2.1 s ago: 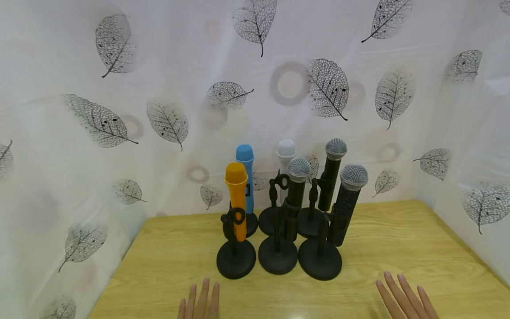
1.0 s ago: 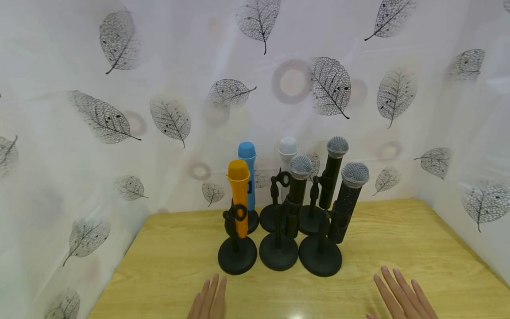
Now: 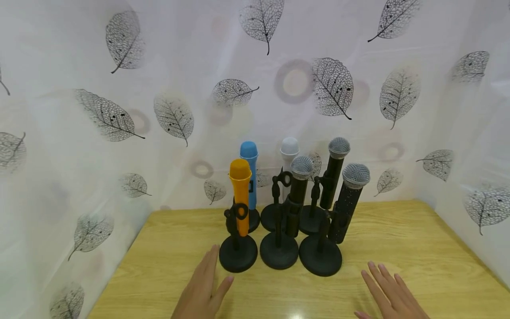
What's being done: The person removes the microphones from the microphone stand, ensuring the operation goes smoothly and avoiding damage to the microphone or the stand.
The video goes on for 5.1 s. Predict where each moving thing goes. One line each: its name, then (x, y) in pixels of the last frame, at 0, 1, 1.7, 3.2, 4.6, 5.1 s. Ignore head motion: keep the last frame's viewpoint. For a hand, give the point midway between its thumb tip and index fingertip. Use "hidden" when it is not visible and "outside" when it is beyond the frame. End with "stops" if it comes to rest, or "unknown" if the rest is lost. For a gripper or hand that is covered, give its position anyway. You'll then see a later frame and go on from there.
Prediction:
orange microphone: (241, 196) (241, 196) (241, 196) (247, 212) (265, 231) (274, 235)
black microphone stand with ring clip: (237, 238) (237, 238) (237, 238) (239, 256) (253, 275) (260, 280)
left hand: (225, 258) (230, 224) (235, 222) (241, 240) (255, 258) (262, 263)
right hand: (354, 294) (328, 297) (319, 288) (299, 272) (286, 252) (279, 247)

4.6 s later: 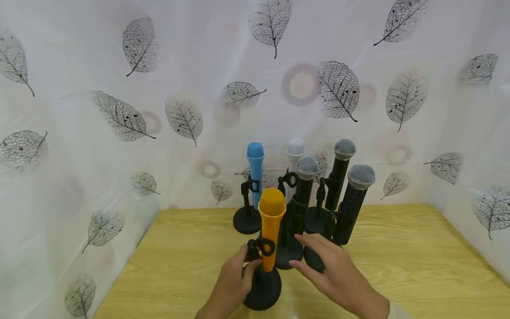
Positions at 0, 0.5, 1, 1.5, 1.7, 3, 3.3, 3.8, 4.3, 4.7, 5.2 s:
orange microphone: (270, 229) (279, 234) (288, 238) (294, 240) (294, 240) (295, 236) (296, 234) (297, 229) (298, 223) (300, 215) (317, 192)
black microphone stand with ring clip: (258, 273) (265, 278) (272, 281) (276, 282) (276, 282) hidden (276, 281) stops
left hand: (260, 257) (268, 261) (276, 263) (280, 261) (280, 259) unknown
right hand: (292, 250) (284, 245) (285, 242) (290, 242) (290, 243) (291, 243) (291, 241) (293, 234) (295, 232) (296, 224) (312, 200)

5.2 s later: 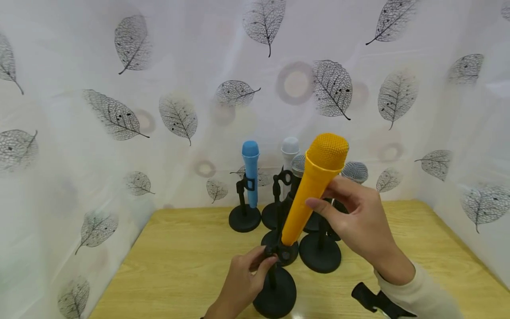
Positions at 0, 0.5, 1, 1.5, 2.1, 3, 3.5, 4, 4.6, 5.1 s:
orange microphone: (312, 189) (328, 187) (340, 191) (353, 200) (371, 210) (383, 223) (381, 233) (377, 247) (378, 260) (377, 268)
black microphone stand with ring clip: (272, 277) (272, 277) (260, 276) (247, 273) (228, 266) (212, 256) (207, 251) (202, 245) (199, 240) (198, 236)
left hand: (277, 256) (276, 256) (263, 257) (248, 253) (226, 247) (209, 237) (203, 232) (198, 226) (195, 221) (193, 216)
right hand: (307, 197) (324, 192) (338, 196) (351, 199) (369, 207) (384, 212) (381, 219) (373, 229) (370, 246) (366, 250)

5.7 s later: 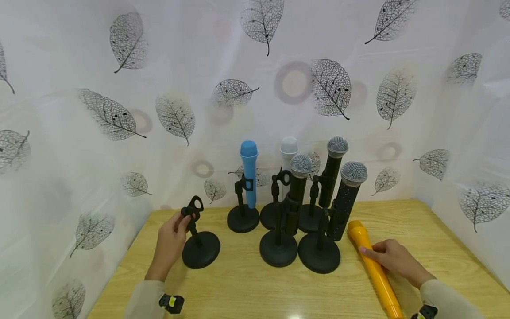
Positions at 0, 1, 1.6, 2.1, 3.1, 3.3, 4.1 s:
left hand: (191, 217) (188, 239) (217, 240) (231, 224) (238, 187) stops
right hand: (364, 254) (371, 246) (370, 245) (353, 253) (335, 260) (334, 260) (331, 264)

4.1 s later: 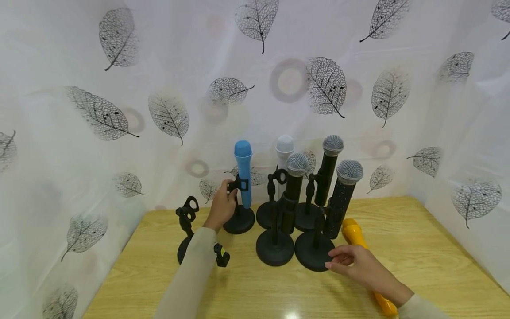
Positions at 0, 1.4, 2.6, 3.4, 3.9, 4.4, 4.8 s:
blue microphone: (245, 174) (243, 189) (243, 208) (256, 226) (267, 235) (278, 241) (288, 243)
black microphone stand with squarish clip: (237, 206) (234, 224) (233, 246) (243, 266) (250, 275) (259, 282) (266, 286)
left hand: (235, 184) (233, 202) (233, 224) (245, 243) (255, 251) (265, 257) (273, 261)
right hand: (328, 262) (327, 264) (323, 262) (318, 258) (314, 253) (308, 247) (303, 247)

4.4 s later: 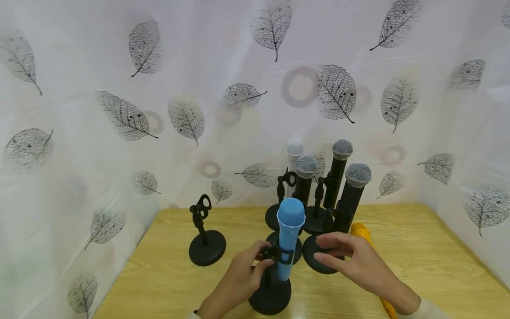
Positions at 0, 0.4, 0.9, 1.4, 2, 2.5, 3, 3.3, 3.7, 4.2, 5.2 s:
blue microphone: (287, 239) (296, 242) (305, 243) (310, 245) (311, 245) (311, 244) (311, 243) (311, 244) (311, 242) (312, 242) (318, 226)
black microphone stand with squarish clip: (268, 278) (275, 282) (283, 283) (287, 284) (287, 284) (287, 284) (289, 284) stops
left hand: (274, 255) (282, 258) (289, 261) (295, 261) (296, 261) (297, 262) (298, 262) (298, 263) (298, 262) stops
right hand: (317, 246) (311, 245) (306, 244) (307, 244) (306, 244) (306, 242) (306, 241) (306, 241) (306, 242) (307, 241) (314, 225)

